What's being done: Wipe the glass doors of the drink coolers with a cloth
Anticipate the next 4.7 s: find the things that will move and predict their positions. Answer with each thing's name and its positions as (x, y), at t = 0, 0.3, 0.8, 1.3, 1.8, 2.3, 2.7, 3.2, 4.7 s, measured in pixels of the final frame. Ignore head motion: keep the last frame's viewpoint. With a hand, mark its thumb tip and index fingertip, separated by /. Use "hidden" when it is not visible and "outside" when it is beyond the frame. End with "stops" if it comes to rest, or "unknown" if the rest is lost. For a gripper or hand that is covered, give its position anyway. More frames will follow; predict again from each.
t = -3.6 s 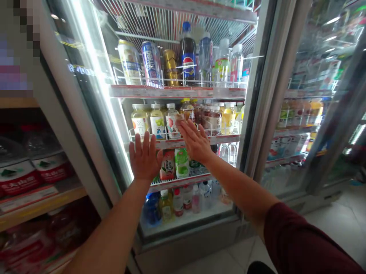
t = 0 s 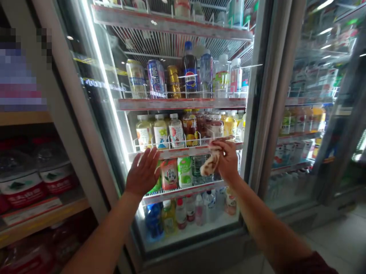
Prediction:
small beige cloth: (211, 162) (212, 138) (197, 153) (231, 135) (227, 132) (216, 135) (208, 137) (211, 145) (169, 166)
left hand: (160, 165)/(160, 152) (161, 166)/(160, 153) (161, 166)/(161, 153) (161, 166)/(161, 152) (161, 166)/(161, 152) (161, 166)/(161, 152) (161, 167)/(161, 152) (161, 166)/(161, 152) (180, 169)/(174, 155)
right hand: (218, 148)/(212, 144) (204, 150)/(207, 134) (193, 164)/(198, 150) (216, 149)/(228, 136) (220, 141)/(228, 126) unknown

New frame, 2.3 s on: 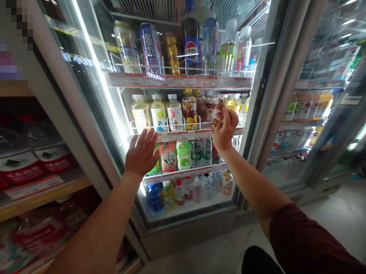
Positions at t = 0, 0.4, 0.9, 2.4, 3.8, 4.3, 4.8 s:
small beige cloth: (216, 118) (207, 120) (210, 129) (167, 149) (160, 118) (188, 139) (199, 149)
left hand: (158, 149)/(158, 135) (158, 150)/(157, 135) (158, 149)/(158, 134) (178, 152)/(172, 138) (174, 130)/(163, 112) (195, 147)/(198, 135) (202, 157)/(209, 149)

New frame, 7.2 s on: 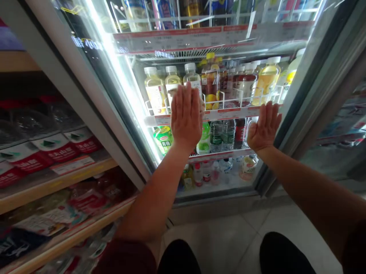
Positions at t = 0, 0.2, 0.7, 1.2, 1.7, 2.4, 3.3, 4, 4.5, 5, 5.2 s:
small beige cloth: (186, 100) (202, 126) (183, 87) (189, 79) (207, 84) (196, 116) (145, 114) (149, 130) (174, 133) (200, 147) (183, 100)
left hand: (200, 115)/(199, 93) (207, 134)/(208, 116) (201, 108)/(195, 83) (208, 101)/(200, 70) (220, 105)/(221, 75) (206, 129)/(207, 110) (168, 127)/(150, 107) (165, 136)/(148, 120) (182, 144)/(178, 127) (203, 153)/(212, 141) (197, 112)/(189, 90)
right hand: (251, 124)/(260, 107) (251, 124)/(259, 106) (251, 125)/(260, 107) (247, 123)/(252, 104) (248, 122)/(254, 103) (248, 123)/(255, 104) (248, 123)/(254, 105) (248, 123)/(253, 104) stops

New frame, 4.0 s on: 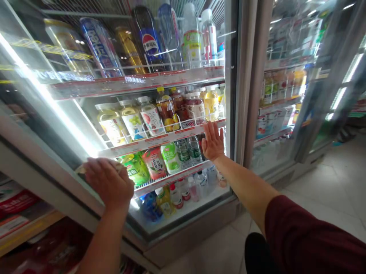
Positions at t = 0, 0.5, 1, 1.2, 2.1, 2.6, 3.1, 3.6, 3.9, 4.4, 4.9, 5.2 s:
small beige cloth: (102, 167) (133, 164) (163, 170) (132, 133) (182, 157) (185, 161) (174, 167) (156, 180) (106, 150) (92, 156) (102, 168) (154, 190)
left hand: (124, 168)/(99, 157) (145, 172)/(136, 157) (169, 176)/(172, 163) (151, 141)/(137, 124) (186, 165)/(191, 152) (186, 170)/(195, 157) (177, 173)/(183, 160) (161, 184)/(163, 171) (127, 154)/(108, 140) (117, 160)/(95, 146) (126, 170)/(104, 160) (160, 191)/(158, 180)

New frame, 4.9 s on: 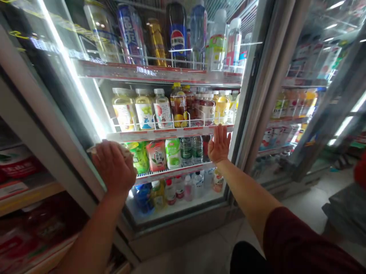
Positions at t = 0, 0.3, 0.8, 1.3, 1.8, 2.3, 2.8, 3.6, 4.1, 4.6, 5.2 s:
small beige cloth: (110, 151) (154, 182) (176, 163) (175, 146) (190, 137) (182, 138) (167, 140) (150, 179) (130, 194) (147, 181) (162, 173)
left hand: (131, 157)/(113, 144) (158, 184)/(160, 173) (179, 170)/(181, 157) (183, 156)/(183, 142) (196, 147)/(198, 132) (187, 147)/(189, 132) (176, 147)/(173, 131) (159, 181)/(160, 168) (141, 195)/(132, 184) (155, 183)/(153, 171) (169, 176)/(169, 166)

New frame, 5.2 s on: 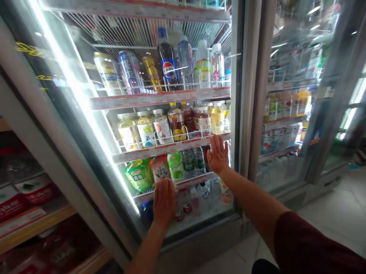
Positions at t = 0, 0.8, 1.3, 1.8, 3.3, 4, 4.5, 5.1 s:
small beige cloth: (166, 187) (155, 174) (160, 150) (169, 155) (189, 159) (214, 149) (216, 174) (224, 178)
left hand: (173, 189)/(172, 179) (135, 179)/(123, 165) (130, 166)/(116, 152) stops
right hand: (209, 150)/(209, 137) (153, 187)/(150, 177) (156, 164)/(149, 157) (167, 169)/(159, 166) (189, 170)/(178, 167) (216, 156)/(206, 152) (219, 180)/(210, 178) (226, 185)/(218, 184)

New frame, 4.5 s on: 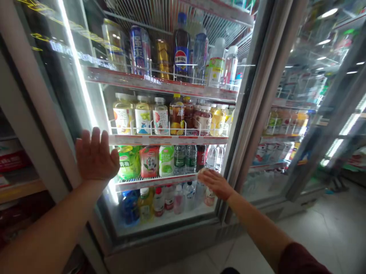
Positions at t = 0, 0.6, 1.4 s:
small beige cloth: (205, 176) (212, 182) (182, 136)
right hand: (207, 183)/(198, 179) (212, 189)/(204, 187) (182, 146)/(175, 133)

